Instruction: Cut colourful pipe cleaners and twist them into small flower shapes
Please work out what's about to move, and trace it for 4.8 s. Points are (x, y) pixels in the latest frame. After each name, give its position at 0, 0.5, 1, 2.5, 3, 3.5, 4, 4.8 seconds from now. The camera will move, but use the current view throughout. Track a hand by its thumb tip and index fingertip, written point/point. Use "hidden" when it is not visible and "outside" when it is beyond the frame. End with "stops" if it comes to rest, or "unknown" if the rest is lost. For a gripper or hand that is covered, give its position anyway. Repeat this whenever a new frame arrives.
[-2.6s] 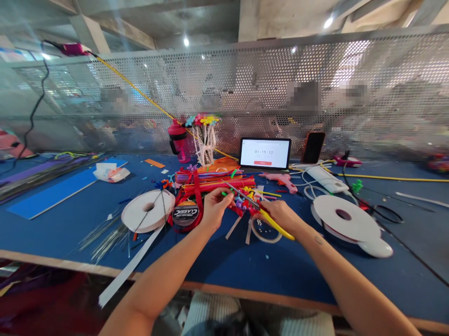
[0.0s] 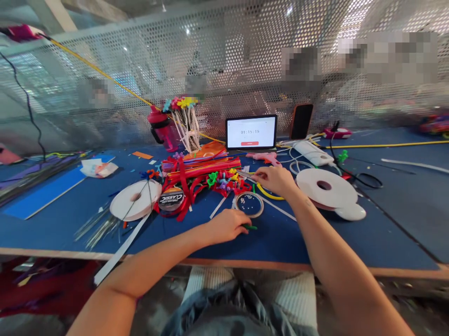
right hand: (254, 176)/(257, 177) (257, 175)/(259, 176) (250, 179)/(252, 180) (256, 174)/(257, 175) (257, 174)/(258, 176) (240, 166)/(244, 169) (223, 155)/(223, 155) (220, 154)/(220, 153)

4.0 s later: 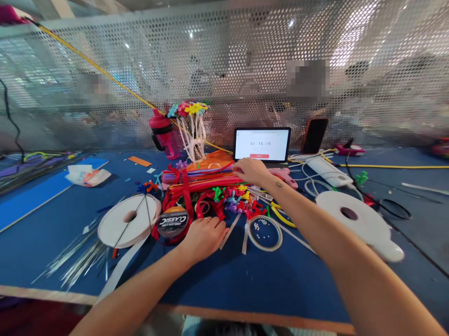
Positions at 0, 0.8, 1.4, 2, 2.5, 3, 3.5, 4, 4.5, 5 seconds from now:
left hand: (226, 231)/(222, 229) (222, 197)/(214, 183) (221, 197)/(214, 178) (221, 198)/(212, 178) (220, 197)/(211, 182) (215, 191)/(211, 182) (216, 188)/(211, 176) (217, 190)/(211, 178) (216, 190)/(210, 182) (214, 187)/(211, 182)
right hand: (236, 172)/(235, 172) (231, 170)/(230, 168) (232, 171)/(229, 169) (237, 186)/(234, 180) (248, 185)/(248, 185) (240, 211)/(235, 201) (238, 184)/(236, 184) (220, 175)/(218, 173) (220, 170)/(218, 170) (231, 174)/(230, 173)

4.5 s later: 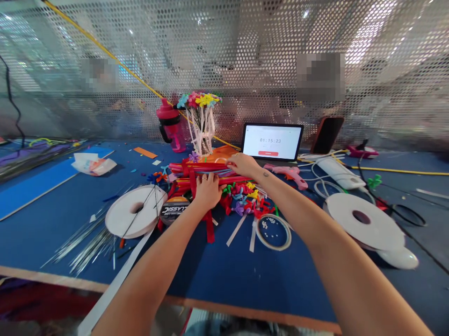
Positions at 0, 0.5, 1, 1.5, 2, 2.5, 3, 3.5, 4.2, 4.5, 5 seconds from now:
right hand: (229, 166)/(226, 165) (240, 170)/(238, 169) (240, 169)/(238, 168) (227, 169)/(222, 164) (228, 175)/(225, 168) (226, 169)/(228, 169) (226, 171)/(226, 168) (228, 169)/(227, 169) (234, 166)/(233, 168) (242, 168)/(241, 169) (263, 185)/(260, 187)

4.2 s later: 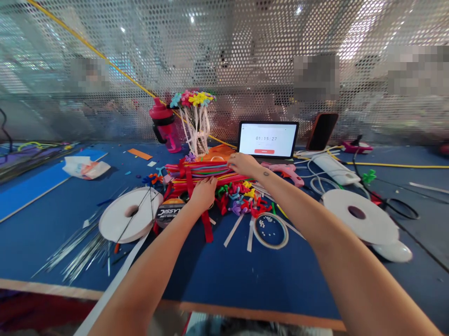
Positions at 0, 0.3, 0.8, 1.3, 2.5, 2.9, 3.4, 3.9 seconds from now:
right hand: (230, 165)/(229, 167) (238, 166)/(237, 167) (259, 183)/(256, 185) (283, 203)/(277, 204) (258, 201)/(258, 201) (249, 182)/(250, 182) (238, 173)/(237, 174) (224, 172)/(222, 168)

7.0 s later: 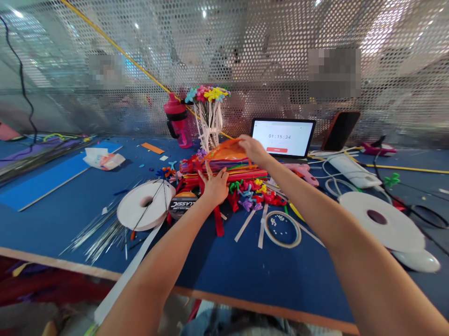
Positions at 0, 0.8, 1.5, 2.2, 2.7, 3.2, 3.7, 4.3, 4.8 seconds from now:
orange pipe cleaners: hidden (238, 206) (238, 206) (238, 206) (238, 206) (227, 176) (227, 150) (274, 198) (287, 209)
left hand: (226, 185)/(229, 175) (228, 186)/(230, 174) (228, 186)/(228, 176) (228, 184)/(229, 175) (230, 183)/(229, 174) (219, 167)/(218, 166) (175, 147)/(182, 134) (271, 212)/(275, 201) (292, 230)/(287, 206)

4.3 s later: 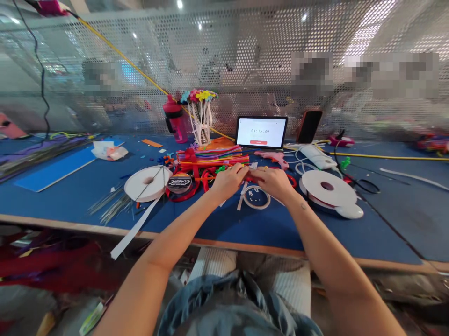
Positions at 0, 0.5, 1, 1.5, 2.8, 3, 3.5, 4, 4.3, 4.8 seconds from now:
orange pipe cleaners: (248, 171) (256, 177) (252, 177) (246, 177) (245, 179) (245, 179) (248, 179) (250, 179) (248, 186) (247, 181)
left hand: (242, 176)/(247, 170) (257, 188)/(255, 173) (252, 188)/(251, 179) (247, 179)/(247, 178) (248, 182)/(244, 183) (247, 179)/(243, 182) (251, 181)/(244, 184) (249, 180)/(245, 184) (245, 189)/(247, 192) (250, 182)/(244, 186)
right hand: (256, 176)/(248, 174) (264, 165)/(262, 169) (254, 176)/(255, 181) (253, 176)/(253, 182) (253, 177)/(250, 181) (254, 176)/(251, 180) (256, 175)/(254, 182) (258, 172)/(253, 180) (250, 181)/(253, 192) (250, 186)/(250, 190)

